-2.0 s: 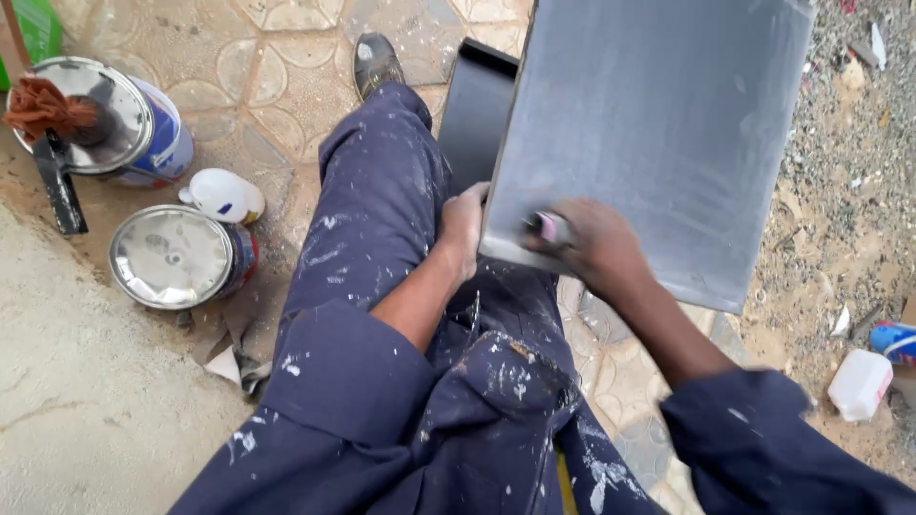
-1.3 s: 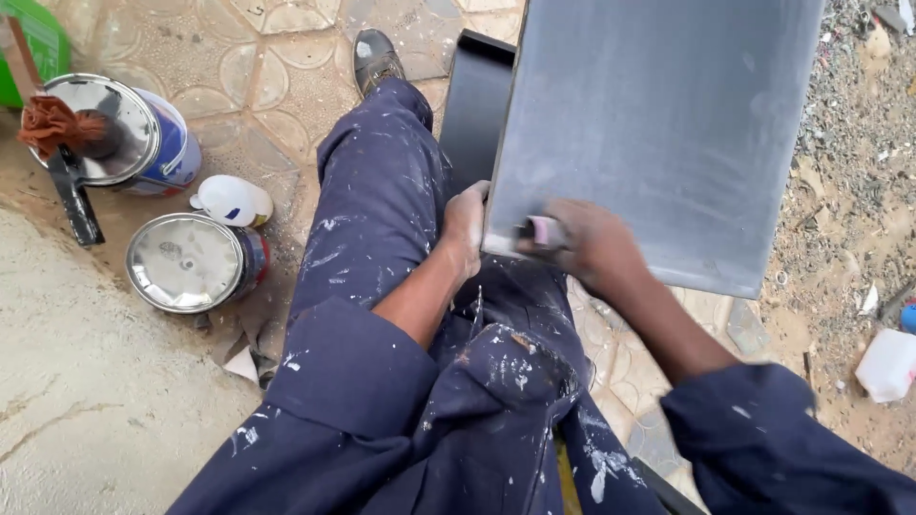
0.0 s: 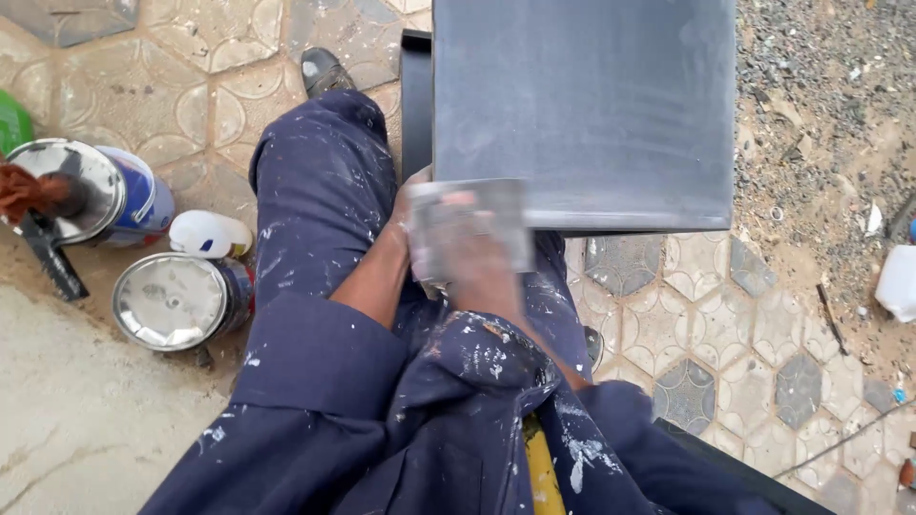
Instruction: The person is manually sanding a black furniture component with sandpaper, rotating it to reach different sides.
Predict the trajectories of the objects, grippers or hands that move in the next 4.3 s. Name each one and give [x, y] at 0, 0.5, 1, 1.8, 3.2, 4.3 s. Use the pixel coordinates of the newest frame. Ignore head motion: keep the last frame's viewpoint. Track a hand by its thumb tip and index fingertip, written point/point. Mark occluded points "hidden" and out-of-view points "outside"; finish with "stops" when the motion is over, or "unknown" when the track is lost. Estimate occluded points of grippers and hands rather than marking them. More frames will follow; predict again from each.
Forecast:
black furniture component: [584, 97] [577, 110] [582, 95] [579, 93] [567, 79] [546, 67]
folded sandpaper sheet: [469, 226] [452, 248] [491, 242] [574, 223] [563, 213] [489, 181]
left hand: [453, 148]/[474, 166] [458, 164]/[485, 181] [453, 155]/[466, 160] [442, 141]/[464, 143] [431, 118]/[475, 150] [431, 110]/[463, 154]
right hand: [481, 269]/[465, 232] [450, 268]/[434, 229] [486, 295]/[462, 232] [565, 229]/[548, 208] [542, 259]/[524, 199] [479, 212]/[493, 155]

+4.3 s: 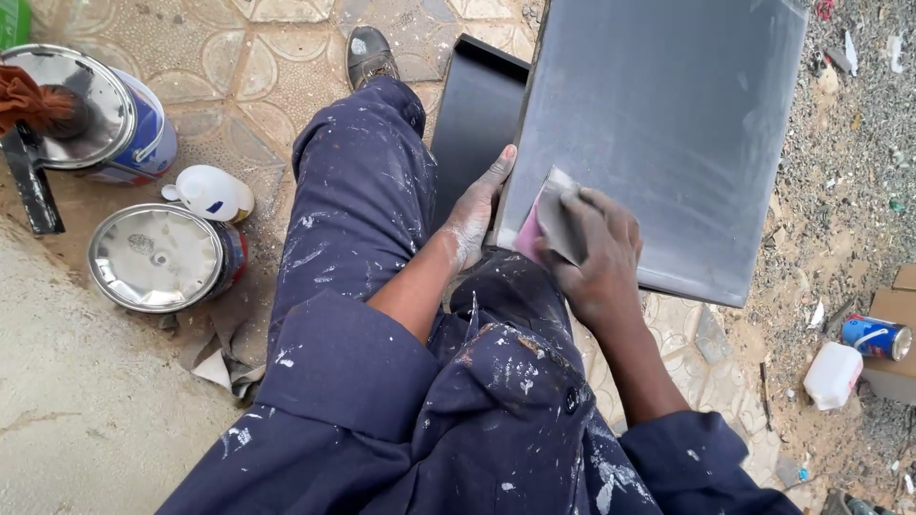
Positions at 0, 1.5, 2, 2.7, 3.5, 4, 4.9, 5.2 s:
black furniture component: [653, 129] [644, 123] [657, 138] [680, 134] [687, 149] [697, 153] stops
folded sandpaper sheet: [552, 219] [521, 225] [514, 215] [587, 205] [549, 276] [548, 282] [480, 253] [551, 259]
left hand: [534, 140]/[545, 189] [518, 147]/[534, 182] [523, 147]/[536, 193] [494, 143]/[486, 156] [538, 293]/[545, 284] [541, 308]/[556, 278] [493, 287]/[498, 269] [550, 296]/[571, 246]
right hand: [535, 246]/[562, 194] [541, 249]/[535, 217] [506, 259]/[547, 168] [601, 261]/[592, 226] [636, 259]/[637, 245] [632, 258]/[638, 246] stops

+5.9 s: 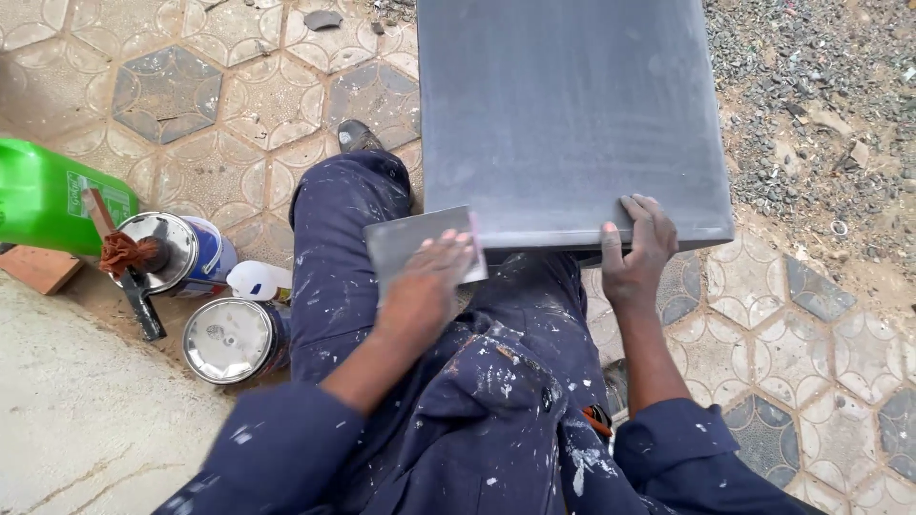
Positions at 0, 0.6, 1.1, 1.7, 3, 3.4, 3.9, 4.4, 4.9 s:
black furniture component: [571, 103] [571, 111] [575, 103] [551, 105] [546, 112] [542, 117] [538, 116] stops
folded sandpaper sheet: [424, 249] [524, 230] [519, 246] [534, 252] [491, 223] [494, 230] [457, 231] [534, 267] [479, 270]
left hand: [462, 283]/[483, 253] [539, 264]/[555, 243] [543, 281]/[548, 259] [505, 227]/[502, 221] [458, 210]/[475, 222] [455, 211]/[472, 222] [453, 213]/[471, 223] [453, 207]/[470, 220] [449, 205]/[468, 217]
right hand: [605, 227]/[620, 201] [609, 222]/[619, 189] [616, 218]/[622, 188] [517, 264]/[523, 237] [469, 250]/[477, 227] [462, 246]/[478, 230] [444, 248]/[454, 230] [513, 286]/[513, 259] [484, 292]/[466, 262]

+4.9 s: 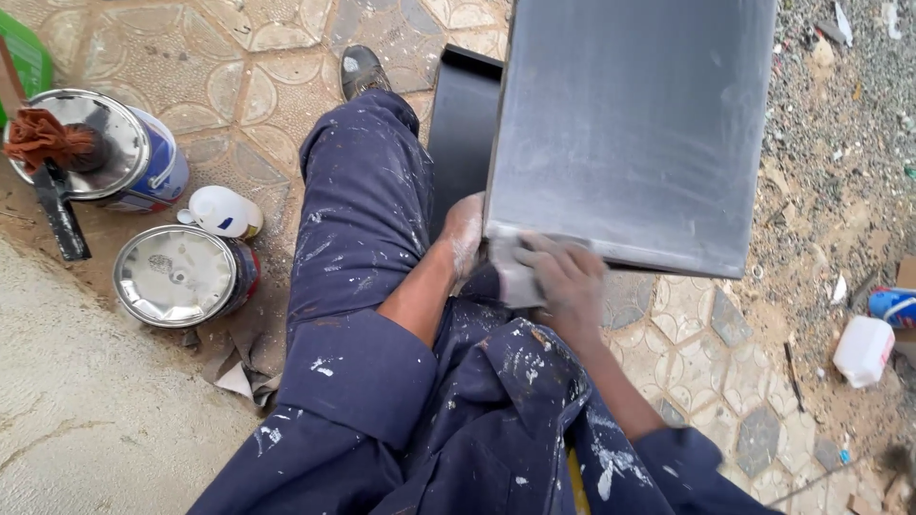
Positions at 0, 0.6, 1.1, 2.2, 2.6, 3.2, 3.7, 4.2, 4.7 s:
black furniture component: [630, 114] [635, 132] [638, 145] [644, 141] [647, 149] [652, 149] [627, 136] [656, 105] [682, 115]
folded sandpaper sheet: [530, 267] [544, 272] [492, 261] [562, 264] [563, 266] [675, 272] [724, 277] [735, 277] [762, 307]
left hand: [500, 185]/[512, 203] [500, 188]/[512, 207] [498, 186]/[511, 207] [497, 178]/[512, 202] [494, 173]/[510, 198] [507, 155]/[509, 186] [478, 165]/[478, 185] [534, 189]/[526, 145] [621, 240]/[591, 179]
right hand: [528, 292]/[519, 257] [511, 295]/[524, 259] [517, 270]/[501, 251] [556, 278]/[543, 257] [554, 276]/[552, 257] [674, 282]/[663, 262] [711, 303]/[718, 269] [729, 302]/[743, 266] [767, 306]/[778, 301]

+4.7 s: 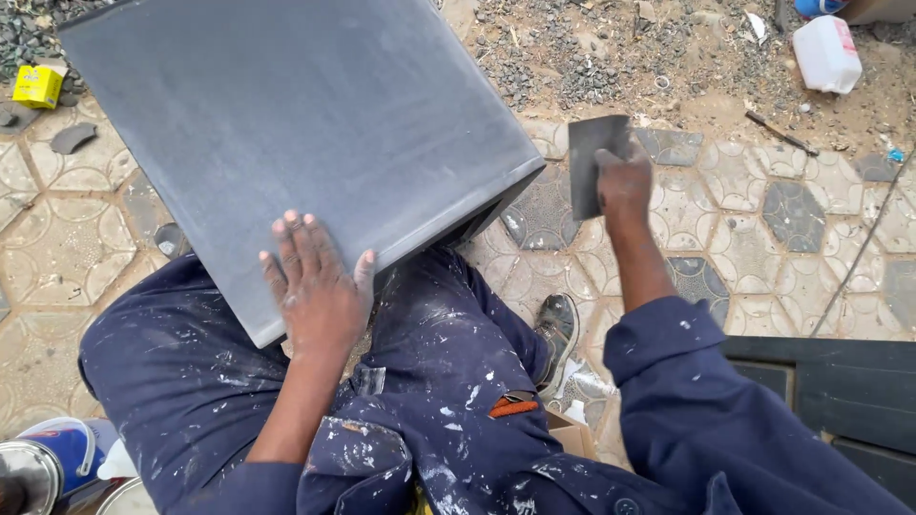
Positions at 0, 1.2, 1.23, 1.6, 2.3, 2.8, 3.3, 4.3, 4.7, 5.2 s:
black furniture component: [303, 132] [302, 145] [308, 148] [283, 119] [287, 125] [292, 132] [277, 114] [299, 114] [315, 135] [293, 111]
folded sandpaper sheet: [595, 163] [427, 187] [408, 148] [373, 62] [376, 37] outside [246, 9] [323, 207] [167, 25] [120, 64]
left hand: [371, 256]/[314, 226] [352, 132]/[302, 102] [354, 134]/[304, 102] [346, 112]/[295, 72] [322, 85]/[279, 47] [267, 39]/[227, 10] [221, 21]/[188, 2] [169, 97]/[81, 84] [130, 112]/[123, 114] [43, 125]/[111, 90]
right hand: [595, 161]/[606, 146] [415, 186]/[411, 136] [398, 151]/[398, 98] [373, 62]/[369, 19] [363, 52]/[375, 6] outside [247, 49]/outside [310, 232]/[293, 176] outside [122, 112]/[112, 75]

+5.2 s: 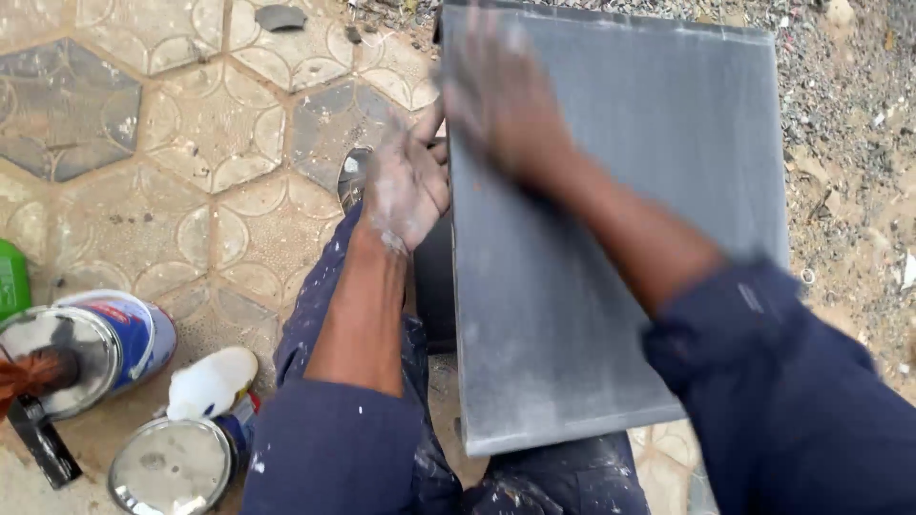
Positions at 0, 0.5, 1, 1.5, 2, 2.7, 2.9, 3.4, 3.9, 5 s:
black furniture component: [618, 222] [611, 214] [611, 207] [623, 224] [643, 249] [643, 232] [648, 234] [630, 231] [628, 221] [626, 219]
folded sandpaper sheet: [484, 72] [458, 236] [467, 383] [482, 335] [453, 266] [456, 345] [457, 152] [444, 174] outside outside
left hand: [395, 108]/[457, 92] [342, 101]/[450, 100] [331, 94]/[448, 96] [333, 94]/[454, 95] [451, 266]/[447, 259] [471, 373]/[453, 338] [473, 201]/[459, 203] [480, 174]/[448, 161] [463, 45]/[445, 67] [445, 10]/[451, 31]
right hand: [451, 117]/[462, 72] [449, 277]/[432, 223] [463, 419]/[425, 365] [456, 365]/[444, 294] [499, 213]/[507, 156] [489, 213]/[513, 154] [485, 213]/[511, 156] [458, 40]/outside [479, 22]/outside [486, 15]/outside

